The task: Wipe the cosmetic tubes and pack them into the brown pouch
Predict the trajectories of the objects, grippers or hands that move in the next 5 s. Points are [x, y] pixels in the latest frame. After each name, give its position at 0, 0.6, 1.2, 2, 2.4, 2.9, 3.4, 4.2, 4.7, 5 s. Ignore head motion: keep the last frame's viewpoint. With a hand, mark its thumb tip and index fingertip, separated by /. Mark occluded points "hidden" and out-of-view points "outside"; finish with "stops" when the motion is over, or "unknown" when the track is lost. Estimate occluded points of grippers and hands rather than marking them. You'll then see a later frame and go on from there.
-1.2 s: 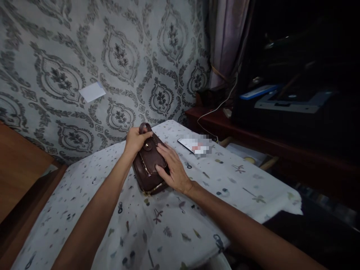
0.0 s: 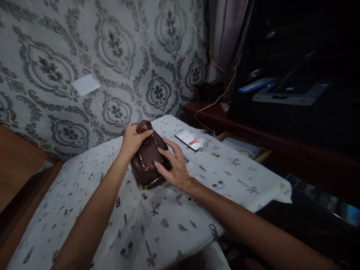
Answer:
left hand: [155, 131]/[150, 134] [156, 133]/[150, 138] [137, 137]/[137, 139] [133, 146]/[137, 147] [135, 150]/[139, 151] [135, 153]/[138, 154] [136, 155]/[139, 157] [135, 156]/[140, 156] [140, 152]/[141, 148] [153, 142]/[153, 137]
right hand: [157, 161]/[156, 150] [154, 162]/[155, 149] [155, 163]/[152, 148] [152, 165]/[151, 149] [148, 164]/[152, 149] [147, 164]/[152, 149] [149, 169]/[151, 150] [151, 165]/[152, 150] [150, 164]/[158, 146] [155, 163]/[157, 149]

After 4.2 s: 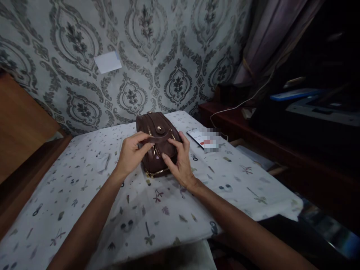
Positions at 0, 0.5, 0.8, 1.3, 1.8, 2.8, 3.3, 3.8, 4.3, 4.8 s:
left hand: [151, 142]/[155, 143] [156, 139]/[157, 136] [170, 132]/[170, 127] [168, 126]/[167, 129] [171, 127]/[170, 130] [154, 137]/[151, 139] [153, 140]/[151, 145] [155, 144]/[151, 150] [156, 146]/[153, 152] [172, 139]/[170, 140]
right hand: [163, 154]/[166, 140] [163, 153]/[174, 138] [168, 153]/[172, 140] [169, 153]/[172, 139] [168, 153]/[170, 141] [170, 155]/[160, 147] [170, 156]/[157, 149] [169, 157]/[156, 151] [171, 156]/[167, 145] [173, 148]/[181, 137]

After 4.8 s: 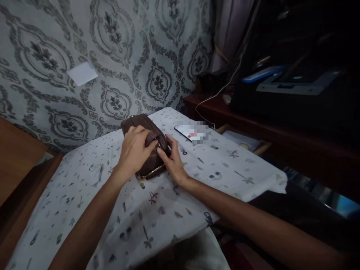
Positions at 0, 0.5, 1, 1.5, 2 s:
left hand: [155, 139]/[153, 141] [153, 142]/[153, 137] [149, 146]/[153, 137] [155, 133]/[153, 136] [155, 138]/[151, 142]

